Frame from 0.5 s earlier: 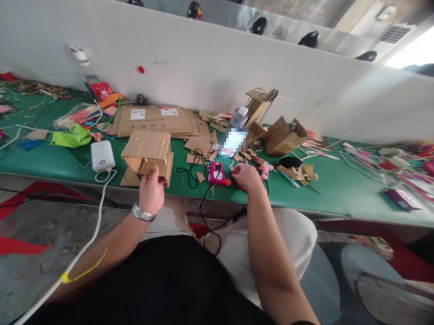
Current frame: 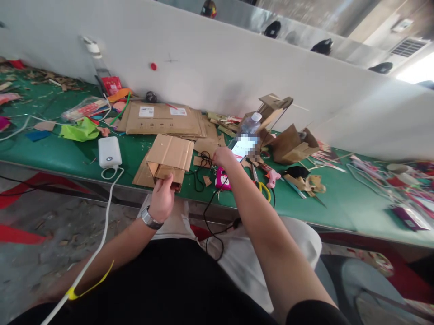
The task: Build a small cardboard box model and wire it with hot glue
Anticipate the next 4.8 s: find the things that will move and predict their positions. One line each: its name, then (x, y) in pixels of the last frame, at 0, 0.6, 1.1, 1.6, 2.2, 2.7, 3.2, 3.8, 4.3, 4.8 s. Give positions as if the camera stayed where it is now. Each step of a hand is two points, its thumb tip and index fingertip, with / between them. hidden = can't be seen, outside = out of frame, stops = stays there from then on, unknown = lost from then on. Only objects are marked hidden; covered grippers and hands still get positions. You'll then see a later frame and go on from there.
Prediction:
thin black cord: (201, 171) (202, 171) (198, 173) (200, 176) (200, 175) (210, 190) (212, 187) (207, 191) (214, 170) (206, 167)
left hand: (173, 172)/(171, 176) (175, 172)/(172, 175) (176, 179)/(172, 183) (185, 193)/(182, 200) (189, 199)/(184, 203) (194, 203)/(195, 211) (190, 197)/(184, 214) (176, 185)/(176, 188) (172, 175)/(176, 171) unknown
right hand: (213, 162)/(213, 160) (214, 160)/(215, 162) (210, 171)/(217, 169) (202, 177)/(200, 175) (195, 183)/(193, 184) (202, 197)/(201, 200) (190, 202)/(184, 199) (190, 183)/(187, 181) (177, 169)/(177, 172) (177, 169)/(178, 172)

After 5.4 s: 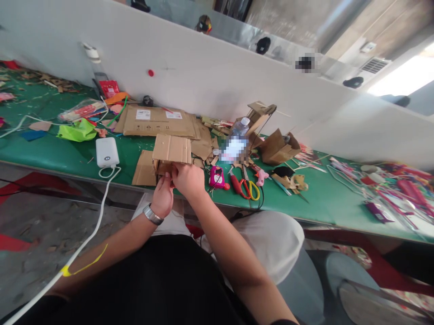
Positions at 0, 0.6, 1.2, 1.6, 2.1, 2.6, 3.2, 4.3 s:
red-handled awl: (235, 182) (235, 182) (235, 182) (233, 178) (225, 183) (182, 169) stops
thin black cord: (199, 162) (200, 162) (196, 163) (188, 179) (188, 177) (197, 160) stops
right hand: (175, 168)/(174, 169) (175, 170)/(174, 169) (183, 174)/(177, 166) (232, 181)/(233, 172) (231, 180)/(225, 175) (183, 170)/(178, 168) stops

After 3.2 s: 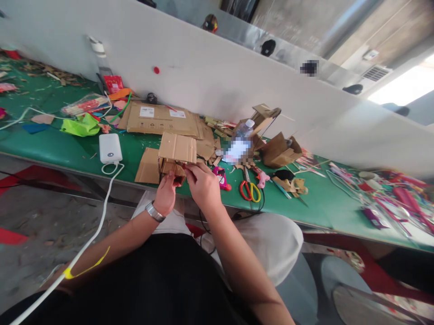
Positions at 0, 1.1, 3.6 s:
left hand: (171, 171)/(175, 177) (171, 171)/(175, 178) (178, 178)/(181, 173)

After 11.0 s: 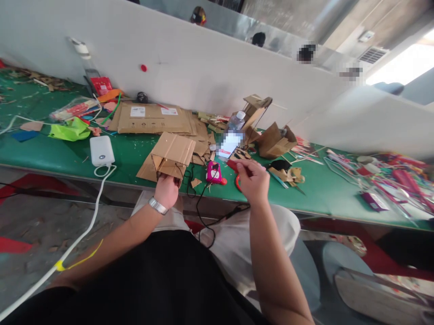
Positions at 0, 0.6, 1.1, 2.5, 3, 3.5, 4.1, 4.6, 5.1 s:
red-handled awl: (233, 166) (240, 170) (237, 175) (232, 177) stops
thin black cord: (189, 178) (188, 179) hidden (176, 171) stops
right hand: (239, 164)/(233, 162) (244, 168)/(240, 167) (237, 174)/(232, 170) (180, 170)/(180, 163) stops

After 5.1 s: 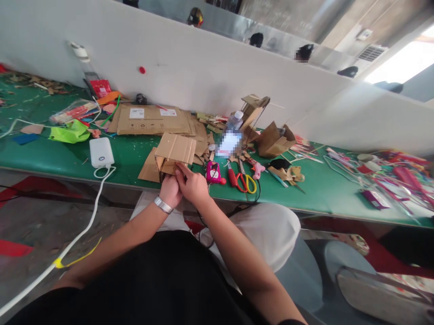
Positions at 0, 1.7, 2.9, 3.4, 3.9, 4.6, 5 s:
thin black cord: (174, 168) (176, 166) (174, 160) (181, 164) (182, 166) (189, 175) (189, 175)
right hand: (177, 172)/(178, 163) (178, 171)/(177, 163) (173, 165)/(173, 159) (181, 165)/(181, 162) (182, 172)/(184, 168) (188, 156)/(189, 161) (191, 156)/(192, 159)

